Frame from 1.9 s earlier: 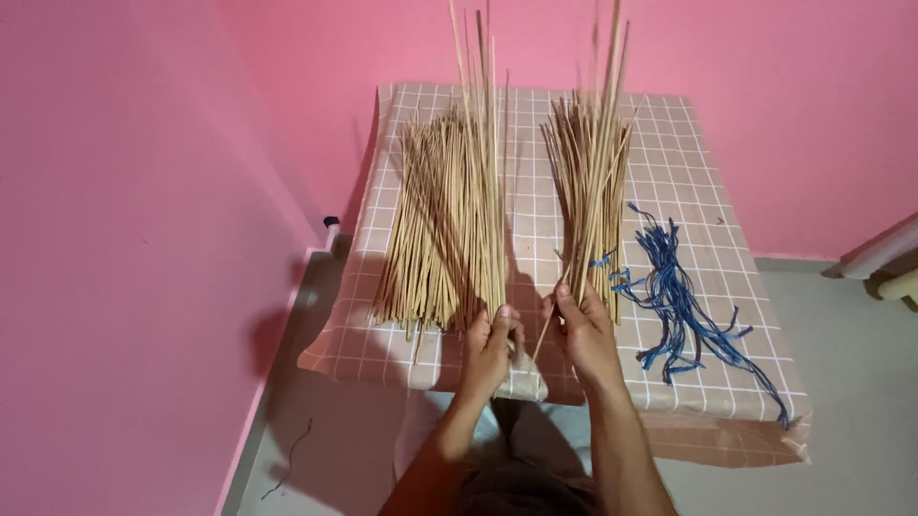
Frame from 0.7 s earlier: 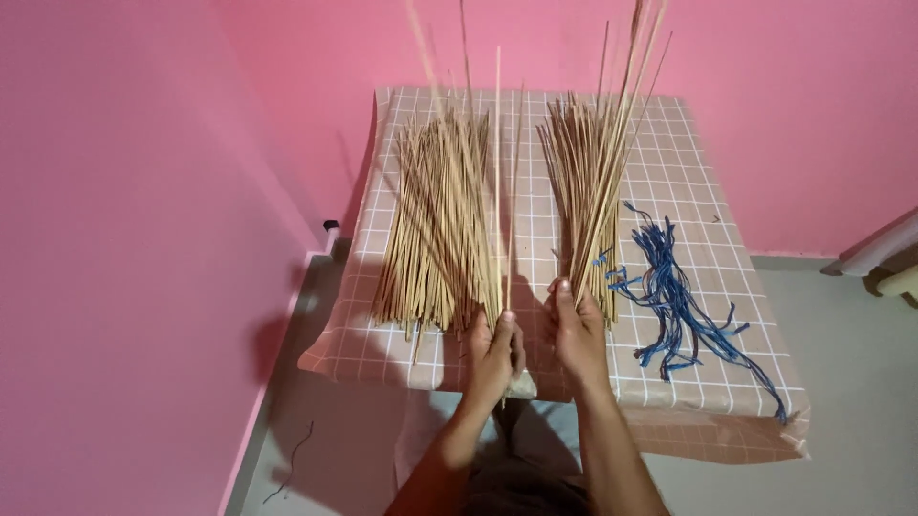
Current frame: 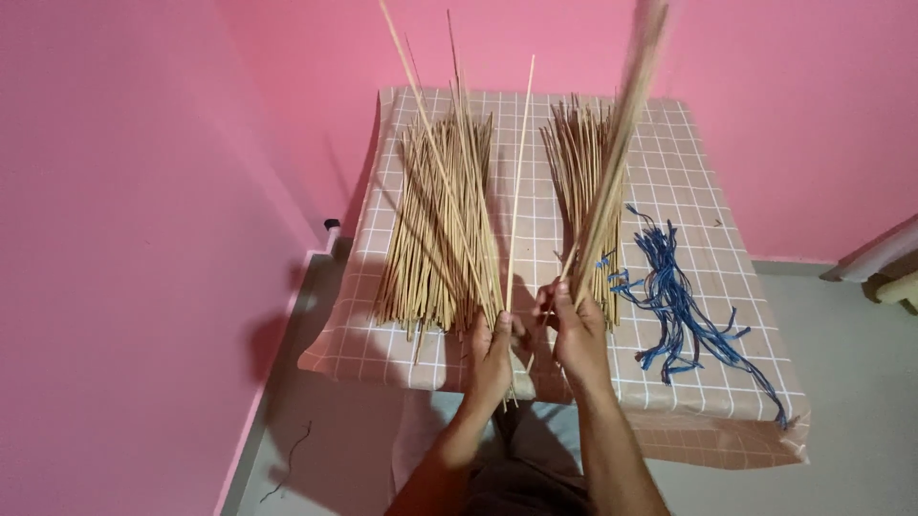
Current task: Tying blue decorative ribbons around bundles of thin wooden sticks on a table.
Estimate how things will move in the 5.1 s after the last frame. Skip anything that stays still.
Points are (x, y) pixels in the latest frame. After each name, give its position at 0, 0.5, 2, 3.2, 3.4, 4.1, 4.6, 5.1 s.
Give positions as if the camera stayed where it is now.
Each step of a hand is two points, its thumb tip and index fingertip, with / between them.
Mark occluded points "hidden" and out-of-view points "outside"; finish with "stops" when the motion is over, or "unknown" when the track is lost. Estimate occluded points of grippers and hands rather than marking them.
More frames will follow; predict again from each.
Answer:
bundle of thin wooden sticks: (605, 186) (567, 194) (619, 183) (566, 187) (564, 178) (576, 192) (630, 186) (562, 193)
single thin wooden stick: hidden hidden hidden hidden hidden hidden (459, 184) (480, 184)
left hand: (504, 313)/(513, 319) (516, 323)/(520, 310) (519, 324)/(521, 333) (519, 323)/(525, 309) (513, 323)/(523, 319) (517, 323)/(522, 323) (500, 316)/(512, 322) (514, 326)/(511, 306)
right hand: (560, 286)/(546, 296) (528, 309)/(521, 306) (561, 290)/(547, 300) (526, 306)/(520, 306) (535, 303)/(526, 308) (525, 306)/(517, 303) (563, 291)/(553, 304) (526, 306)/(520, 301)

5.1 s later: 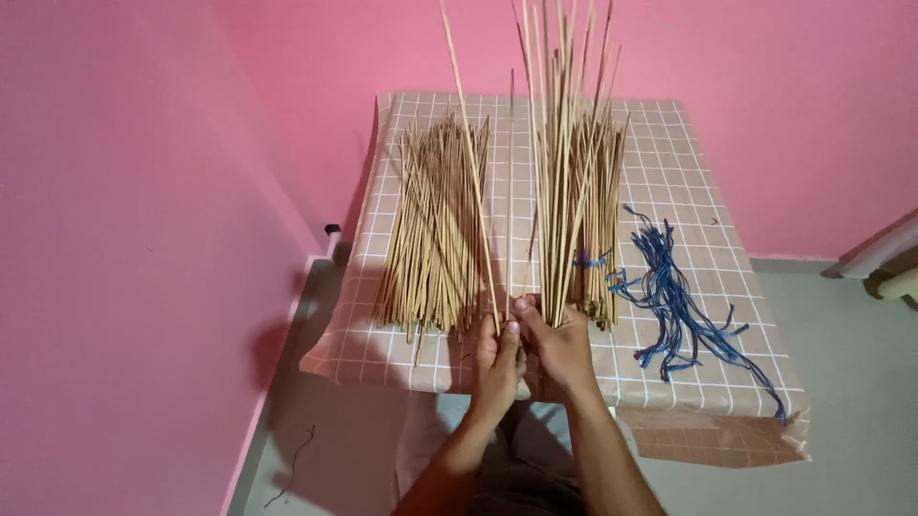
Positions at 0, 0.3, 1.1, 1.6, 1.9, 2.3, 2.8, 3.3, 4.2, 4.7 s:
bundle of thin wooden sticks: (558, 193) (618, 184) (619, 157) (570, 179) (549, 174) (585, 180) (597, 179) (504, 180) (433, 294) (426, 242)
single thin wooden stick: (476, 186) (459, 199) (489, 180) (495, 221) stops
left hand: (513, 326)/(509, 307) (500, 318)/(516, 319) (483, 275)/(481, 277) (565, 298)/(556, 200) (587, 234)/(587, 238) (601, 243)/(601, 252) (607, 259)/(601, 270) (561, 256)/(539, 299) (538, 282)/(561, 241) (503, 262)/(510, 258)
right hand: (524, 306)/(519, 301) (552, 292)/(538, 303) (559, 256)/(546, 269) (523, 297)/(526, 307) (514, 303)/(509, 302) (511, 300)/(520, 275) (519, 311)/(518, 297) (520, 317)/(516, 314) (571, 281)/(584, 279) (669, 273)/(659, 267)

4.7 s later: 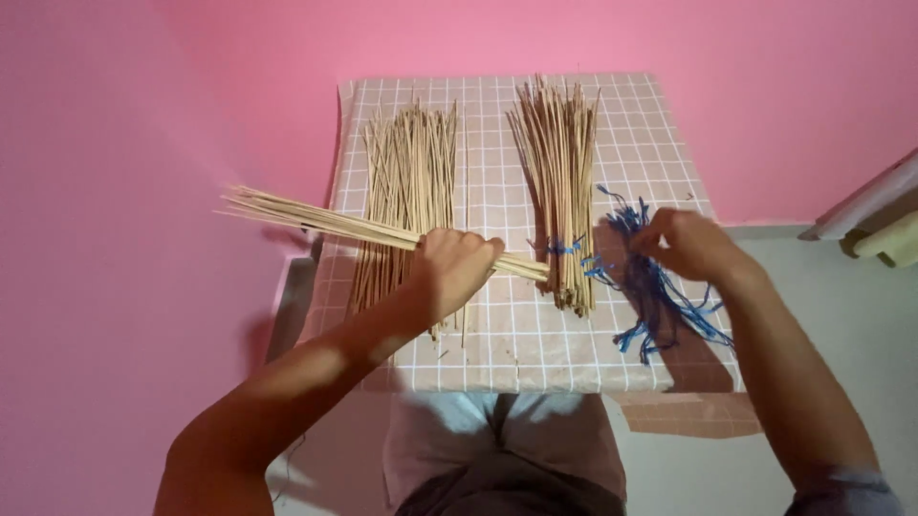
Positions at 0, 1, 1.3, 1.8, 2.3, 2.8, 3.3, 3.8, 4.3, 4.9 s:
bundle of thin wooden sticks: (394, 238) (392, 244) (434, 242) (403, 244) (386, 236) (377, 258) (379, 250) (365, 243) (552, 204) (525, 265)
blue ribbon: (638, 241) (664, 180) (576, 240) (549, 250) (511, 282) (521, 268) (511, 276) (518, 260) (596, 238) (546, 296)
left hand: (475, 253)/(482, 248) (471, 255)/(498, 220) (503, 262)/(546, 188) (490, 241)/(497, 235) (500, 241)/(496, 251) (476, 292)/(475, 300) (495, 264)/(494, 262) (486, 266)/(486, 262) (625, 218)/(596, 222) (529, 308)/(537, 276)
right hand: (642, 252)/(632, 247) (684, 193)/(690, 183) (590, 238)/(593, 236) (561, 261)/(569, 256) (519, 330)/(514, 326) (545, 249)/(532, 252) (510, 301)/(507, 302) (522, 256)/(529, 253) (596, 266)/(607, 252) (572, 301)/(571, 295)

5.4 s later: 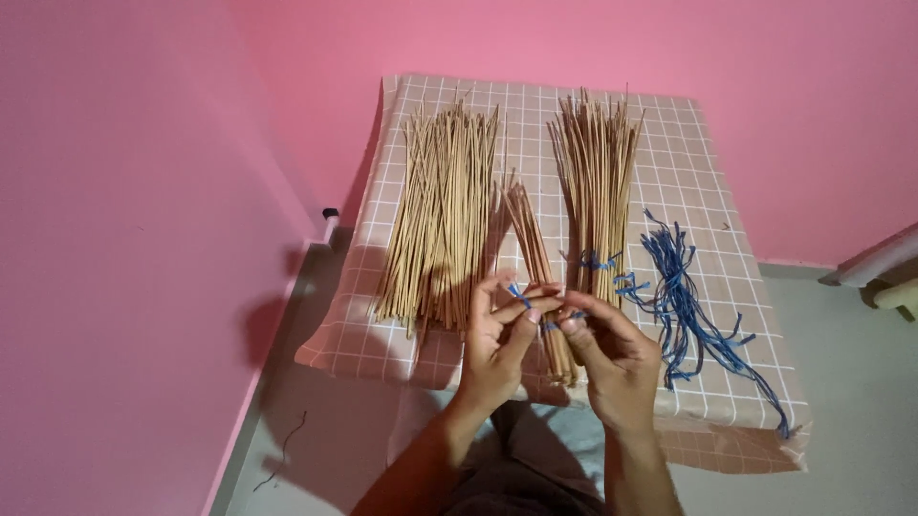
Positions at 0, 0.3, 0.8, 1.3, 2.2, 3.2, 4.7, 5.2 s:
blue ribbon: (546, 315) (538, 320) (536, 326) (540, 334) (542, 322) (552, 333) (541, 325) (540, 324)
left hand: (532, 312)/(520, 273) (530, 313)/(540, 309) (538, 326)/(548, 329) (538, 342)/(538, 339) (548, 335)/(547, 326) (544, 337)/(547, 330) (532, 325)/(536, 316) (534, 324)/(540, 319)
right hand: (569, 325)/(572, 300) (560, 322)/(557, 308) (547, 341)/(538, 331) (546, 336)/(541, 323) (556, 322)/(557, 308) (558, 343)/(566, 326) (551, 338)/(546, 324) (547, 330)/(541, 320)

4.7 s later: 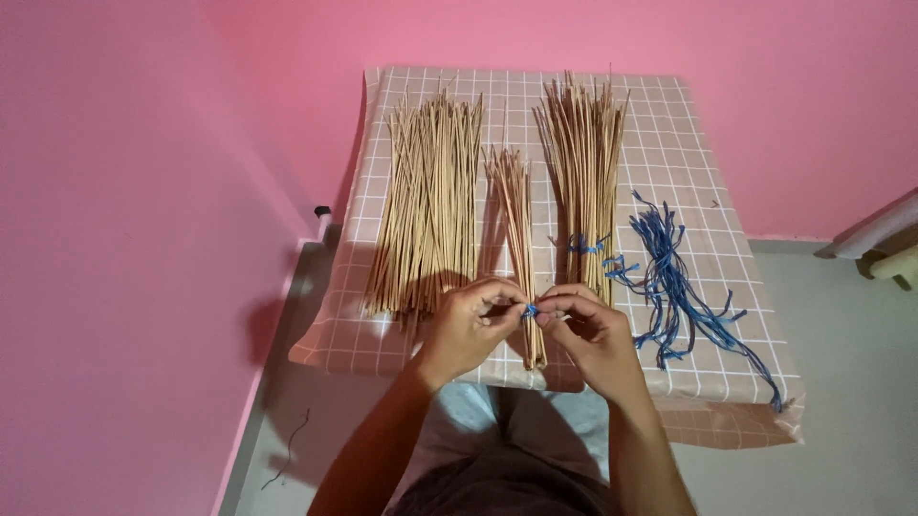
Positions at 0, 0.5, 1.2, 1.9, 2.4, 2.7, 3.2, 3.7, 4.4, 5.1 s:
left hand: (522, 310)/(525, 302) (523, 310)/(529, 304) (531, 310)/(527, 306) (525, 310)/(523, 305) (524, 303)/(534, 284) (531, 311)/(541, 303) (534, 307)/(535, 309) (532, 310)/(533, 311) (523, 306)/(521, 305) (516, 316)/(510, 312)
right hand: (541, 322)/(536, 309) (537, 314)/(531, 305) (545, 295)/(536, 300) (537, 319)/(537, 293) (548, 313)/(552, 279) (544, 314)/(541, 287) (542, 308)/(541, 293) (541, 313)/(537, 303) (534, 313)/(531, 304) (543, 328)/(533, 315)

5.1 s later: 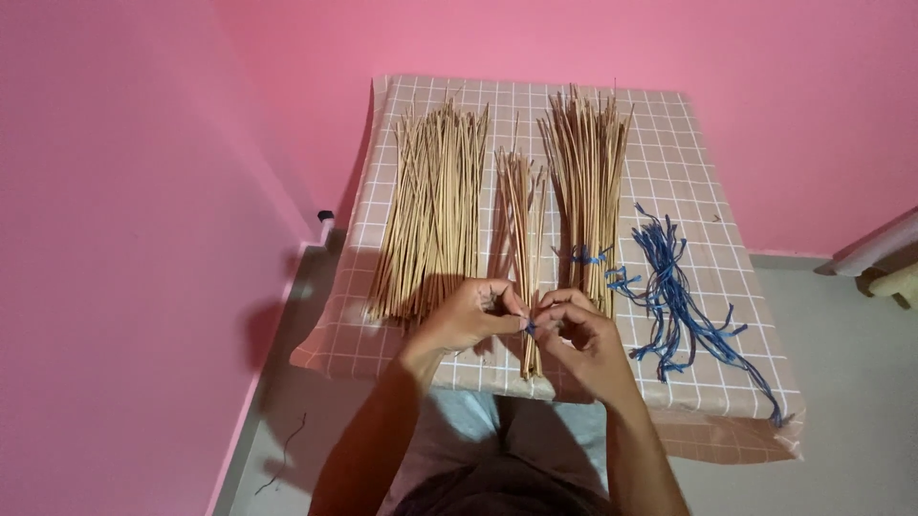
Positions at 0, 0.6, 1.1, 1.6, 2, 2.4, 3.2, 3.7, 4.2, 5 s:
bundle of thin wooden sticks: (525, 264) (522, 264) (521, 260) (523, 260) (568, 199) (545, 205) stops
blue ribbon: (529, 327) (532, 321) (530, 313) (534, 326) (560, 263) (555, 266) (545, 270) stops
single thin wooden stick: hidden hidden hidden hidden (502, 214) (501, 220) (483, 210) hidden hidden hidden
small bunch of thin wooden sticks: hidden hidden hidden hidden hidden hidden (462, 218) (460, 209) (451, 159) (529, 134)
left hand: (517, 325)/(511, 321) (525, 329)/(521, 326) (519, 322)/(521, 314) (514, 332)/(516, 321) (510, 320)/(504, 292) (507, 255)/(506, 248) (471, 222)/(464, 213) (470, 191)/(465, 191) (459, 153)/(439, 137) (535, 213)/(539, 215)
right hand: (544, 337)/(534, 324) (542, 318)/(534, 319) (535, 311)/(528, 316) (531, 331)/(525, 304) (554, 277)/(553, 246) (538, 266)/(552, 270) (502, 328)/(512, 311) (502, 331)/(512, 313) (567, 406)/(550, 359) (551, 233)/(567, 181)

